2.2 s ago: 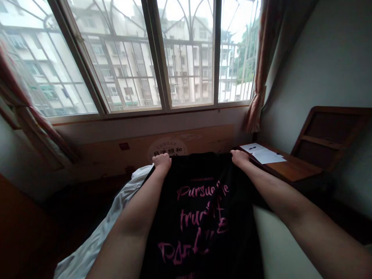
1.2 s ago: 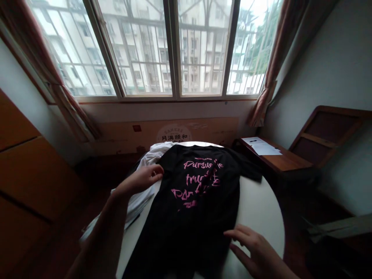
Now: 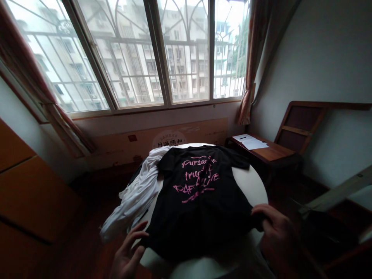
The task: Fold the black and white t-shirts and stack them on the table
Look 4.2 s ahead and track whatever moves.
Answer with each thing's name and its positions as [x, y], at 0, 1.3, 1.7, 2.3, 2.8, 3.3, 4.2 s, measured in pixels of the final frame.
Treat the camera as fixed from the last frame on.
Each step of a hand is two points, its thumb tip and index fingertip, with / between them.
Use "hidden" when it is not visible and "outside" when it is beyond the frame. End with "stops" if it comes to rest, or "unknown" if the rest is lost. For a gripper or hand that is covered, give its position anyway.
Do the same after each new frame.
right hand: [261, 220]/[251, 217] [307, 234]/[295, 220] [309, 252]/[308, 259] [283, 219]/[277, 215] [232, 194]/[227, 195] stops

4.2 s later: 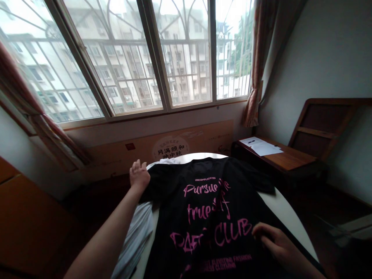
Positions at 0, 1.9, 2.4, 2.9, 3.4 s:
black t-shirt with pink lettering: [210, 228] [214, 229] [214, 235] [216, 241] [218, 242]
left hand: [147, 171]/[148, 164] [248, 243]/[249, 220] outside outside outside/[221, 262]
right hand: [259, 239]/[252, 239] [265, 168]/[269, 167] [335, 268]/[329, 271] outside outside

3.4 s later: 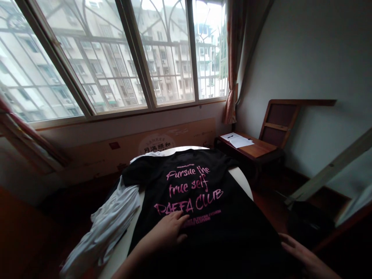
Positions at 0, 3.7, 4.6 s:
left hand: [183, 239]/[190, 216] [173, 231]/[185, 223] [241, 198]/[237, 186]
right hand: [279, 240]/[272, 237] [259, 184]/[255, 184] [239, 150]/[233, 152]

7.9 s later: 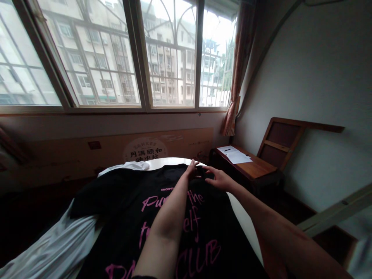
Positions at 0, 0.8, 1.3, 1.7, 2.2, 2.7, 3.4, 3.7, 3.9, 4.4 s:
black t-shirt with pink lettering: [170, 236] [168, 232] [169, 237] [170, 238] [169, 236] [170, 238] [171, 242] [172, 244] [172, 249] [172, 243]
left hand: [196, 160]/[200, 163] [211, 171]/[213, 169] [195, 171]/[198, 168] [192, 181]/[196, 179] [210, 180]/[206, 173] [209, 183]/[200, 174] [223, 201]/[214, 187] [220, 198]/[211, 189] [202, 212]/[196, 197] [153, 182]/[149, 177]
right hand: [208, 178]/[204, 168] [229, 199]/[222, 190] [228, 200]/[218, 187] [214, 199]/[206, 192] [218, 192]/[212, 188] [205, 176]/[203, 171] [211, 170]/[209, 165] [214, 172]/[213, 166] [207, 196]/[204, 184] [187, 175]/[188, 167]

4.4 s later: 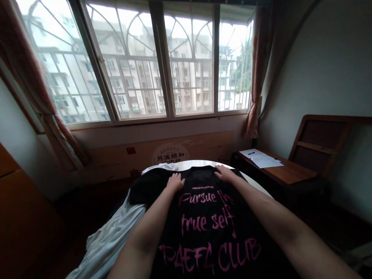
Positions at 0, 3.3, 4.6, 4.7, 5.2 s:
black t-shirt with pink lettering: [206, 236] [214, 234] [216, 238] stops
left hand: [184, 179]/[180, 174] [168, 213]/[168, 196] [181, 182]/[175, 175] [181, 186]/[176, 178] [183, 197]/[179, 188]
right hand: [215, 174]/[215, 167] [187, 164]/[188, 162] [200, 173]/[200, 172] [199, 173]/[199, 172] [198, 171]/[199, 167]

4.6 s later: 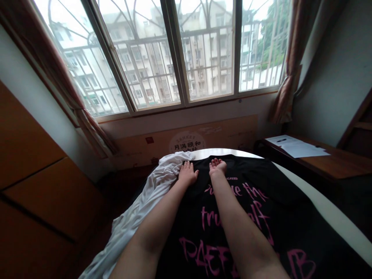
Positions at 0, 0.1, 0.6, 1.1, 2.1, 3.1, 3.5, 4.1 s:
black t-shirt with pink lettering: [238, 231] [238, 231] [239, 232] [236, 231] [232, 225] [243, 265] [243, 265] outside
left hand: [198, 170]/[192, 163] [199, 175]/[193, 166] [201, 186]/[196, 177] [200, 170]/[197, 170] [212, 162]/[208, 158] outside unknown
right hand: [220, 162]/[219, 160] [218, 162]/[219, 160] [217, 159]/[218, 155] [247, 139]/[253, 136] [297, 122]/[307, 122] [368, 226]/[364, 211] outside unknown

